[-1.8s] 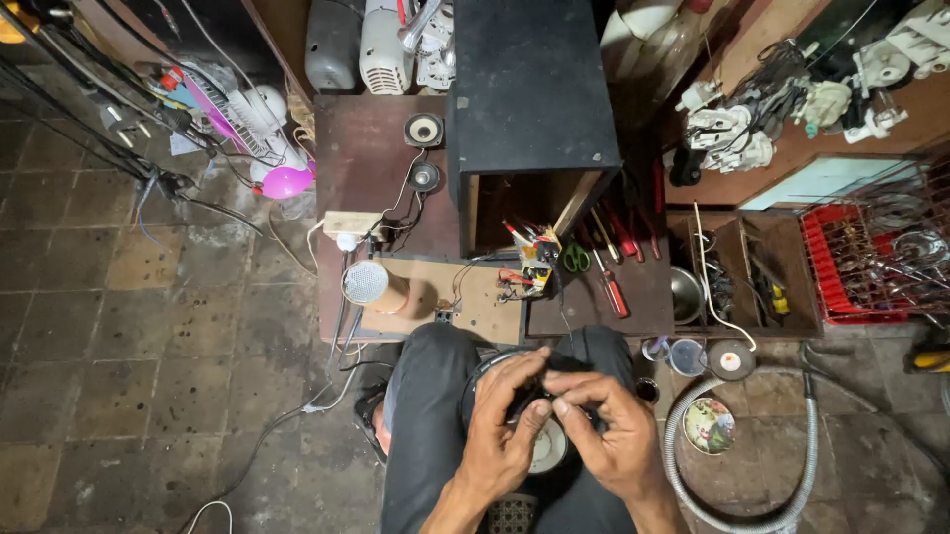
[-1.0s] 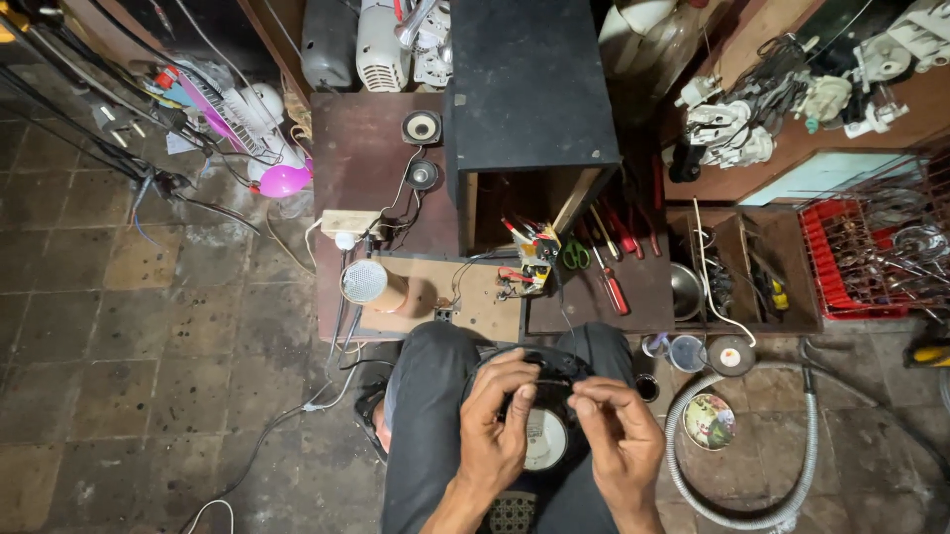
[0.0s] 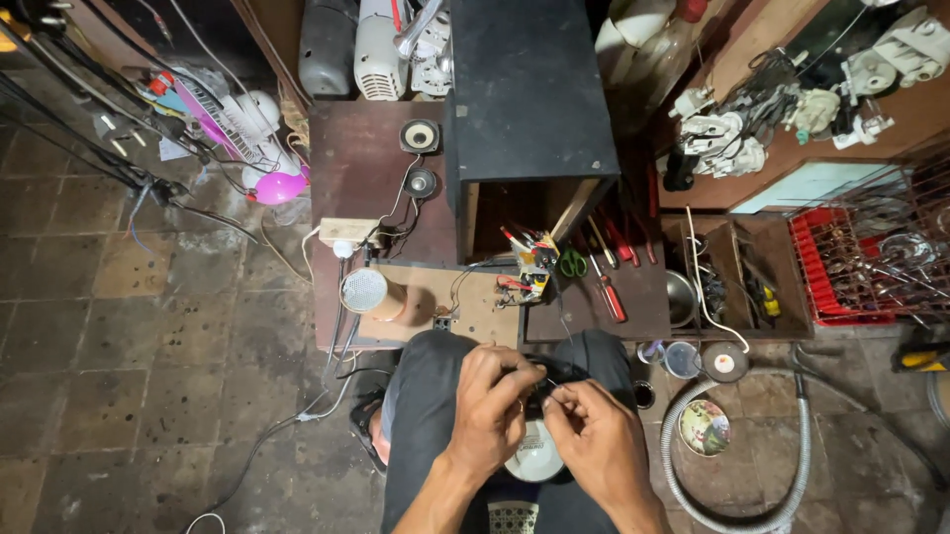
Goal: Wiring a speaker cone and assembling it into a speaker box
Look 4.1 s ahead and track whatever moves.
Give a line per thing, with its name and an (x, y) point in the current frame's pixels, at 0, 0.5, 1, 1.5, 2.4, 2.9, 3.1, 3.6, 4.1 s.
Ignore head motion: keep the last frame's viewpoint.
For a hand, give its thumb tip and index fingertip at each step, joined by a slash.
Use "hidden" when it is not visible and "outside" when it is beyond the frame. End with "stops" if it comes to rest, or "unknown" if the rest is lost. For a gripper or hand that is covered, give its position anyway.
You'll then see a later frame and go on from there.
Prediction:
left hand: (526, 395)/(540, 372) (536, 392)/(536, 378) (535, 396)/(531, 387) (533, 401)/(530, 392) (540, 401)/(538, 399) stops
right hand: (553, 410)/(555, 406) (558, 410)/(558, 406) (557, 416)/(551, 404) (557, 406)/(554, 393) (573, 401)/(559, 394) (560, 399)/(552, 409) (567, 404)/(554, 406) (557, 403)/(556, 399) (568, 398)/(562, 391)

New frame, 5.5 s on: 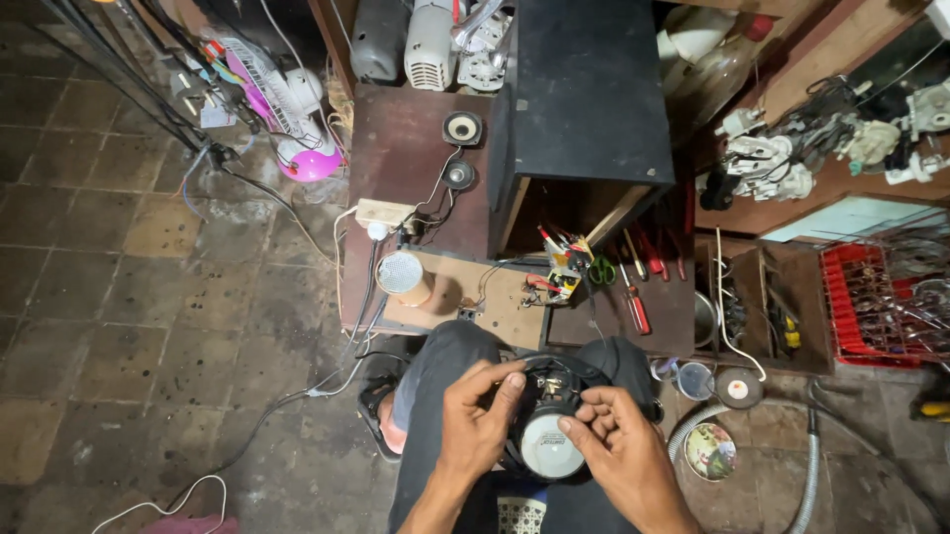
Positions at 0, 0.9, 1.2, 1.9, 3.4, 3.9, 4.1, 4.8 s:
left hand: (521, 380)/(527, 370) (527, 409)/(537, 392) (538, 407)/(539, 395) (532, 393)/(526, 387) (520, 376)/(520, 361) (520, 382)/(525, 365) (523, 383)/(527, 372) (526, 386)/(528, 375)
right hand: (567, 430)/(583, 403) (567, 432)/(582, 404) (567, 431)/(582, 405) (566, 432)/(572, 420) (554, 415)/(546, 398) (537, 410)/(539, 400) (533, 398)/(539, 392) (539, 389)/(540, 385)

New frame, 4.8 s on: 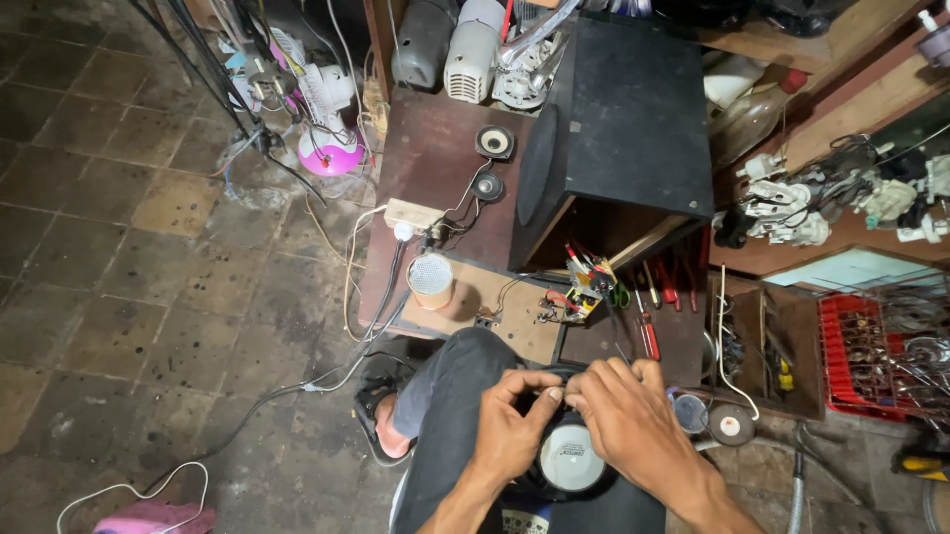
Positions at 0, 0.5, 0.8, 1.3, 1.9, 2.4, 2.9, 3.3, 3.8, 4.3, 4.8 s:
left hand: (557, 397)/(559, 387) (563, 406)/(557, 396) (562, 402)/(539, 387) (560, 401)/(561, 385) stops

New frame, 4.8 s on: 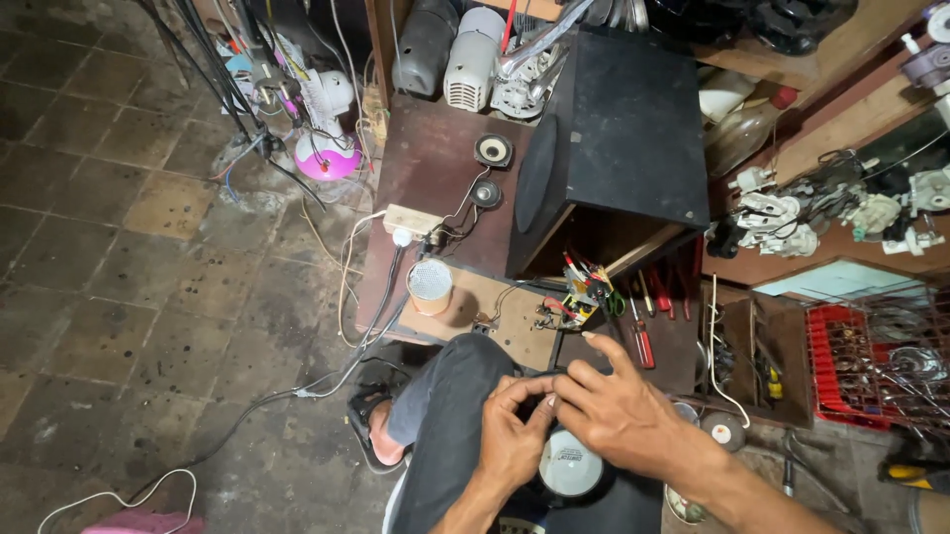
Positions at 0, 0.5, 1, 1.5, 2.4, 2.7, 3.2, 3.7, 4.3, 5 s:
round black speaker driver: (567, 448) (567, 445) (568, 448) (567, 447) (572, 442) (571, 439) (570, 437) (580, 433) (586, 443) (650, 347)
thin black speaker wire: hidden hidden hidden hidden (630, 378) (631, 380) (649, 257) stops
left hand: (555, 404)/(559, 388) (557, 402)/(557, 387) (556, 403)/(558, 389) (558, 405)/(559, 390) (562, 405)/(555, 401) (552, 403)/(542, 387) (554, 401)/(540, 381) (590, 480)/(576, 429) (516, 429)/(525, 387) (554, 323)/(575, 335)
right hand: (571, 407)/(566, 401) (568, 397)/(576, 404) (571, 409)/(570, 404) (574, 397)/(574, 399) (598, 415)/(598, 406) (602, 417)/(597, 417) (541, 497)/(590, 424) (574, 475)/(610, 419) (608, 456)/(615, 416) (727, 281)/(657, 313)

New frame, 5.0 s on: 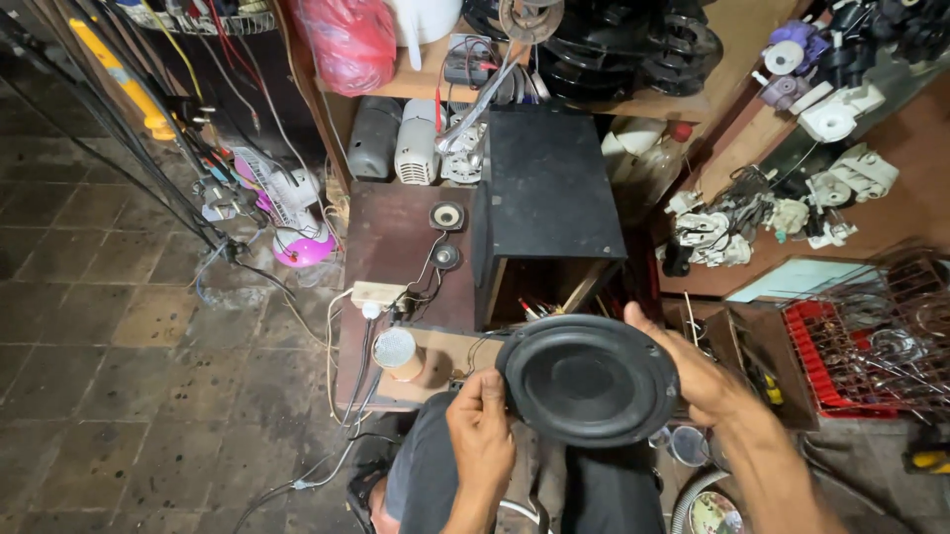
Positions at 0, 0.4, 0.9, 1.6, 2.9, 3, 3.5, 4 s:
round black speaker driver: (586, 381) (585, 344) (580, 277) (575, 208) (564, 186) stops
left hand: (493, 375)/(519, 382) (490, 348)/(519, 362) (492, 273)/(518, 302) (500, 192)/(515, 221) (485, 208)/(498, 217) (477, 221)/(488, 226) (495, 247)/(479, 233) (507, 222)/(488, 197)
right hand: (640, 310)/(594, 348) (674, 269)/(602, 294) (649, 184)/(645, 240) (651, 145)/(631, 183) (670, 159)/(625, 184) (666, 166)/(629, 190) (643, 175)/(626, 189) (648, 194)/(626, 203)

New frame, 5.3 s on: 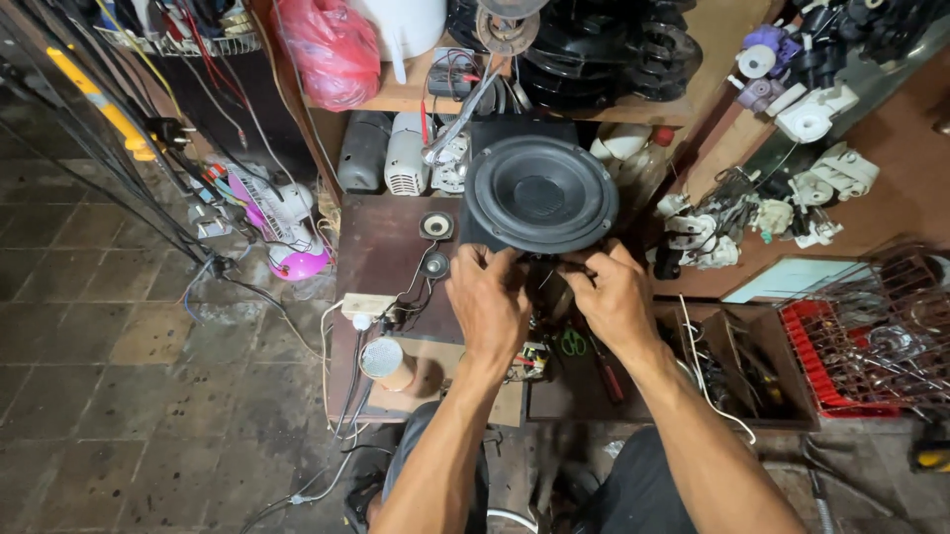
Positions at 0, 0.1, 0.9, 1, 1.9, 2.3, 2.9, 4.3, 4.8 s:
thin black speaker wire: (540, 289) (541, 290) (541, 289) (541, 290) (543, 305) (544, 306) (544, 306) (536, 302) (541, 332)
left hand: (524, 272)/(522, 263) (527, 271)/(525, 265) (528, 271)/(525, 274) (528, 271)/(525, 273) (526, 280)/(495, 260) (511, 269)/(493, 259) (514, 268)/(492, 254) outside (428, 512)/(430, 507)
right hand: (568, 273)/(567, 264) (565, 273)/(564, 265) (569, 269)/(570, 266) (570, 271)/(570, 266) (568, 269)/(567, 264) (569, 267)/(567, 264) (569, 268)/(568, 264) (599, 311)/(600, 304) (560, 362)/(549, 369)

